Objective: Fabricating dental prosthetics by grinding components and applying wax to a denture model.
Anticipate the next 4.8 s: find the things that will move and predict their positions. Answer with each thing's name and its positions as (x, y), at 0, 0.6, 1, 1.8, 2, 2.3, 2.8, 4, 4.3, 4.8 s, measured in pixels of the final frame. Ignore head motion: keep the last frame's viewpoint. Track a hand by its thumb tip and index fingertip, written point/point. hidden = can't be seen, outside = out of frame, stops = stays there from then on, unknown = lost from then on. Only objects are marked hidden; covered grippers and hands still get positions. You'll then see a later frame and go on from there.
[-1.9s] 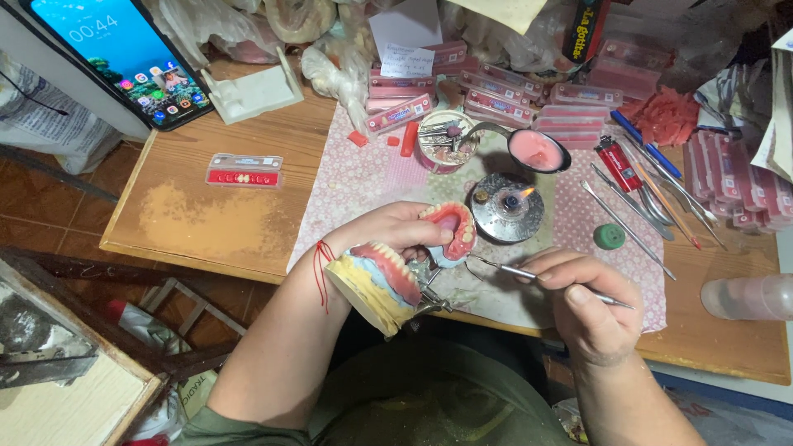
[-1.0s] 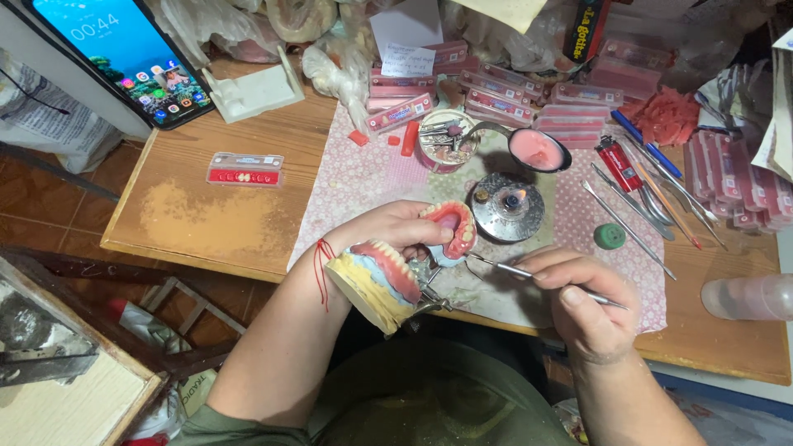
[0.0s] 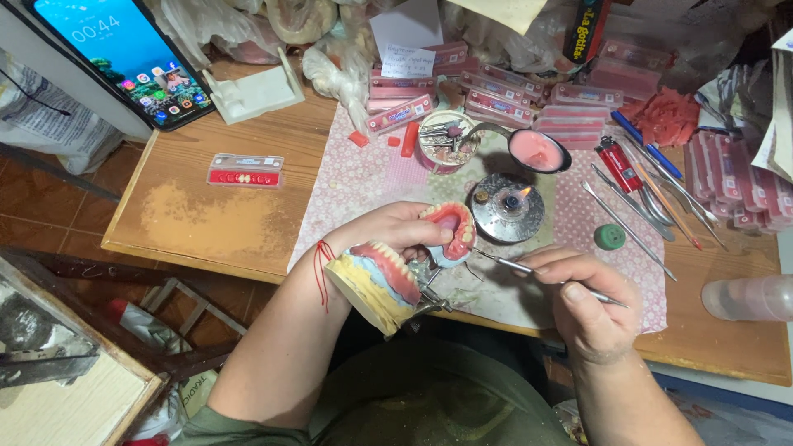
denture models on metal articulator: (406, 269) (407, 269) (402, 269) (319, 253) (273, 246) (236, 252) (259, 240) (340, 229) (376, 235) (377, 241)
metal wax carving tool: (549, 278) (550, 280) (633, 214) (584, 239) (573, 239) (581, 246) stops
left hand: (474, 236)/(462, 247) (462, 231)/(450, 240) (454, 233)/(447, 238) (339, 195)/(343, 200) (269, 185)/(277, 194) (222, 191)/(218, 188) (230, 189)/(216, 170) (313, 180)/(298, 165) (342, 183)/(324, 162) (341, 189)/(341, 174)
right hand: (569, 294)/(543, 279) (569, 296)/(542, 280) (649, 216)/(626, 200) (590, 245)/(582, 241) (582, 248)/(573, 240) (458, 270)/(448, 267) (334, 198)/(332, 187) (384, 188)/(385, 178) (396, 171)/(386, 152) (385, 174)/(387, 152)

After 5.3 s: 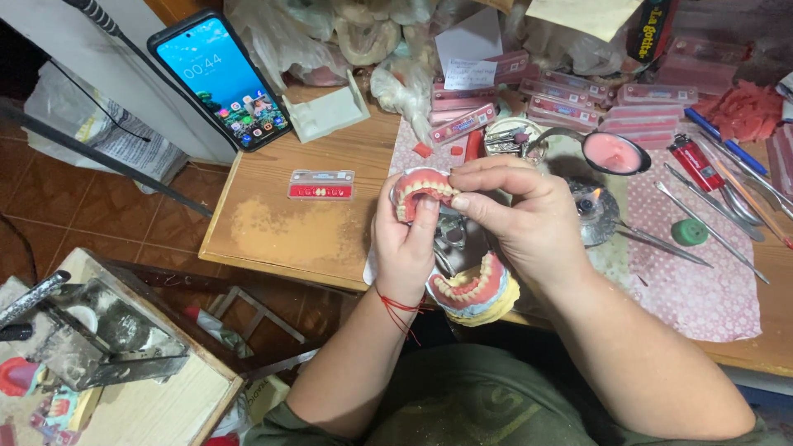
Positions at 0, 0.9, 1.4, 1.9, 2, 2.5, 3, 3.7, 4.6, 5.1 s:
denture models on metal articulator: (456, 245) (454, 244) (456, 245) (457, 246) (456, 246) (451, 243) (452, 245) (455, 244) (455, 250) (473, 253)
left hand: (425, 199)/(419, 181) (422, 196)/(415, 181) (429, 197)/(416, 181) (429, 199)/(413, 181) (430, 200)/(414, 181) (423, 196)/(412, 180) (425, 196)/(412, 180) (426, 197)/(411, 179) (444, 198)/(432, 174) (467, 218)/(454, 175)
right hand: (449, 200)/(455, 183) (462, 192)/(461, 170) (458, 193)/(459, 184) (463, 193)/(460, 189) (465, 194)/(460, 190) (462, 199)/(458, 181) (452, 198)/(456, 184) (454, 195)/(455, 187) (475, 330)/(507, 219) (483, 340)/(519, 221)

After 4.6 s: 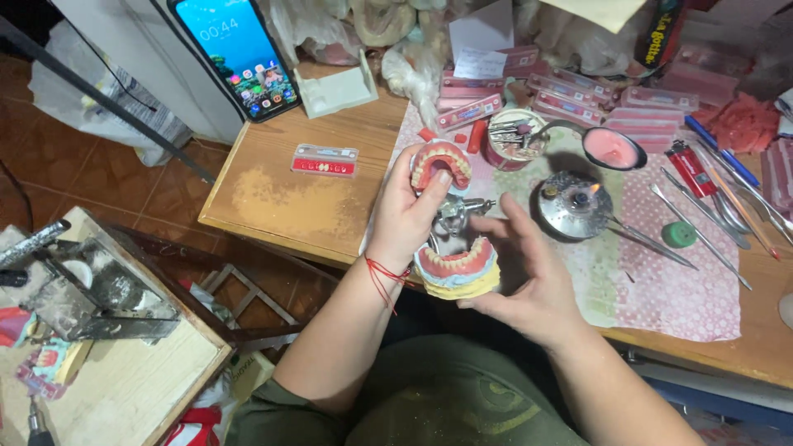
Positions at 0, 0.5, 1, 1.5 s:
denture models on metal articulator: (452, 227) (470, 231) (478, 242) (479, 245)
left hand: (446, 175)/(436, 153) (467, 197)/(457, 154) (458, 220)/(474, 182) (466, 241)/(481, 201)
right hand: (466, 305)/(506, 200) (472, 316)/(517, 204) (465, 311)/(516, 222) (458, 300)/(513, 226)

